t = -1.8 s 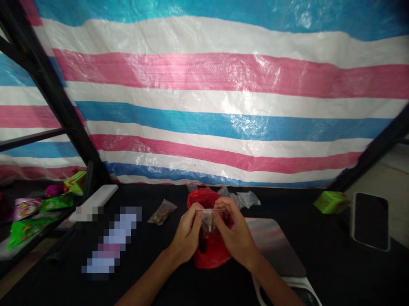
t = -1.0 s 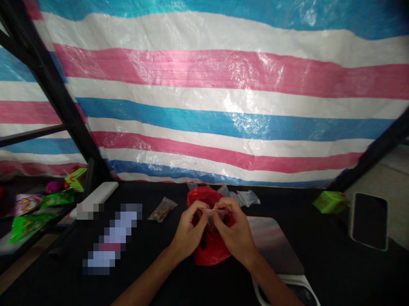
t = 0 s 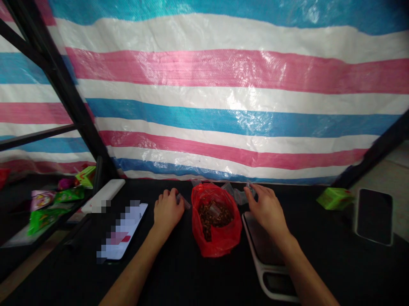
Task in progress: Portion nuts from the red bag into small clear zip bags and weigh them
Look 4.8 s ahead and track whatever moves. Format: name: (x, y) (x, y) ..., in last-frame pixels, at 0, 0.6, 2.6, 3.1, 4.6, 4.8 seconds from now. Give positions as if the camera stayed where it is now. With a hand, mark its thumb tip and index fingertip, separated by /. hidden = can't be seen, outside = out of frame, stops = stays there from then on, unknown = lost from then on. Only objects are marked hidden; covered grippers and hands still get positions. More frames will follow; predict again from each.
small clear zip bag of nuts: (251, 192) (226, 187) hidden (190, 199) (197, 212) (193, 210)
small clear scoop cup: (215, 209) (215, 209) hidden (224, 210) (217, 212) (218, 212)
left hand: (179, 197)/(176, 194) (216, 221)/(214, 195) unknown
right hand: (245, 189)/(246, 184) (239, 197)/(231, 183) (205, 218)/(202, 217) (224, 215)/(219, 209) (225, 218)/(214, 211) (226, 219)/(212, 211)

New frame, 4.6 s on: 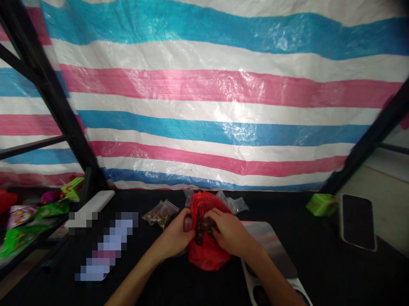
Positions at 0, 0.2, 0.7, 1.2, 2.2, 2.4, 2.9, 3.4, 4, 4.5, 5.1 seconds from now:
small clear zip bag of nuts: (187, 224) (183, 222) (183, 210) (191, 219) (188, 225) (188, 227) (184, 227) (184, 219) (190, 222) (188, 219) (185, 226)
small clear scoop cup: (208, 224) (209, 223) (212, 217) (199, 215) (208, 221) (205, 224) (213, 224) (208, 224) (197, 217) (210, 216) (212, 222)
left hand: (197, 229)/(199, 216) (196, 221)/(195, 208) (190, 209)/(186, 192) (194, 220)/(198, 207) unknown
right hand: (216, 230)/(205, 222) (216, 231)/(203, 222) (210, 223)/(203, 212) (205, 223)/(195, 210) (215, 225)/(202, 218) (209, 229)/(201, 220) (217, 232)/(208, 226) (213, 231)/(203, 222) (205, 221)/(192, 211) (215, 221)/(208, 213) (217, 229)/(208, 220)

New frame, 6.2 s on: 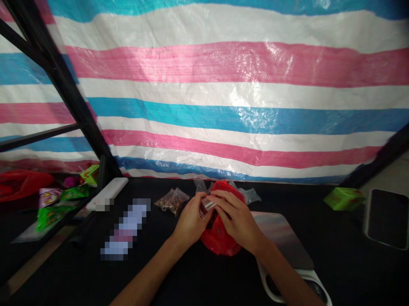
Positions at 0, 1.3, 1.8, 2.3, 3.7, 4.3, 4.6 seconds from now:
small clear zip bag of nuts: (203, 211) (195, 241) (194, 226) (196, 225) (205, 212) (200, 205) (199, 213)
small clear scoop cup: (208, 204) (219, 224) (225, 220) (220, 215) (211, 208) (227, 199) (221, 213)
left hand: (211, 207)/(210, 197) (209, 222)/(205, 222) (202, 218)/(201, 211) (206, 217)/(201, 210) (216, 214)/(212, 196) (211, 206)/(205, 187) (210, 211)/(206, 193)
right hand: (219, 207)/(206, 197) (226, 231)/(217, 222) (229, 227)/(223, 220) (225, 223)/(219, 215) (218, 213)/(212, 202) (232, 204)/(221, 196) (228, 216)/(219, 211)

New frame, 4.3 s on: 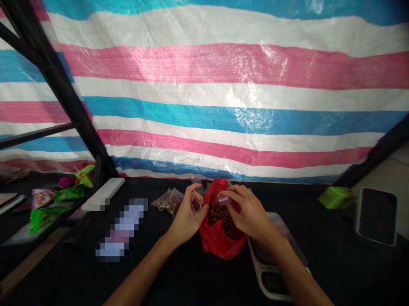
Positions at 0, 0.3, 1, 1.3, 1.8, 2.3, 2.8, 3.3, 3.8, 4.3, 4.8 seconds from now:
small clear zip bag of nuts: (196, 205) (195, 213) (201, 211) (201, 209) (202, 215) (198, 216) (228, 208) (271, 233) (274, 236) (274, 236) (270, 232)
red plastic bag of nuts: (223, 221) (223, 221) (223, 221) (223, 221) (223, 221) (223, 221) (223, 221) (223, 221) (223, 221) (227, 248) (219, 246)
small clear scoop cup: (223, 199) (218, 213) (208, 205) (213, 202) (208, 204) (210, 209) (212, 214) (214, 219) stops
left hand: (208, 206)/(202, 187) (207, 211)/(202, 193) (211, 210)/(206, 191) (210, 210)/(207, 191) (212, 212)/(209, 191) (205, 211)/(205, 193) (215, 225)/(214, 198) (208, 218)/(212, 220) (214, 229)/(218, 217) (217, 225)/(220, 215) (201, 205)/(205, 209)
right hand: (229, 204)/(218, 196) (225, 216)/(216, 211) (216, 207)/(207, 201) (218, 205)/(212, 197) (219, 208)/(207, 202) (213, 217)/(203, 209) (242, 198)/(242, 201) (262, 217)/(256, 214) (258, 205)/(254, 203) (268, 191)/(263, 191) (263, 235)/(264, 217)

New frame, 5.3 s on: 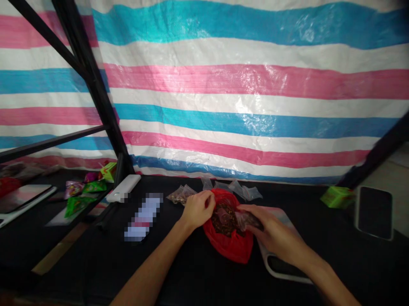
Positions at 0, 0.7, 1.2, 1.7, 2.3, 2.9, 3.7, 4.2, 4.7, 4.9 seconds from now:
small clear zip bag of nuts: (248, 221) (258, 214) (274, 219) (274, 219) (275, 219) (245, 217) (260, 216) (280, 225) stops
left hand: (213, 196)/(215, 202) (212, 197)/(213, 203) (212, 196)/(215, 199) (201, 189)/(201, 179) (200, 190)/(199, 177) (199, 190)/(201, 179) (201, 191)/(204, 181) stops
right hand: (247, 224)/(238, 208) (254, 217)/(247, 204) (295, 213)/(290, 204) (290, 217)/(285, 213) (273, 222)/(271, 205) (246, 219)/(238, 201) (254, 220)/(250, 200) (295, 225)/(293, 205) (315, 234)/(309, 215) (313, 237)/(305, 218)

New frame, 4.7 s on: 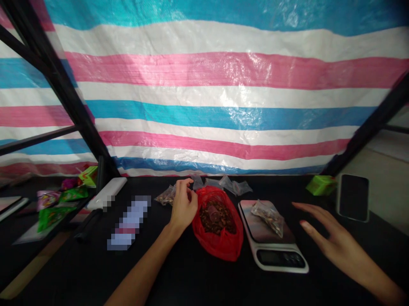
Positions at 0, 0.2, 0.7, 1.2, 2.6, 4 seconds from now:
small clear zip bag of nuts: (268, 218) (268, 218) (265, 210) (225, 196) (211, 206) (212, 207)
left hand: (191, 192)/(194, 182) (191, 192)/(194, 182) (199, 198)/(204, 191) (213, 203)/(213, 191) (208, 196)/(212, 195) (208, 196)/(213, 197)
right hand: (300, 224)/(295, 206) (298, 227)/(292, 209) (259, 214)/(257, 196) (222, 189)/(219, 179) (217, 193)/(216, 181) (215, 195)/(217, 181)

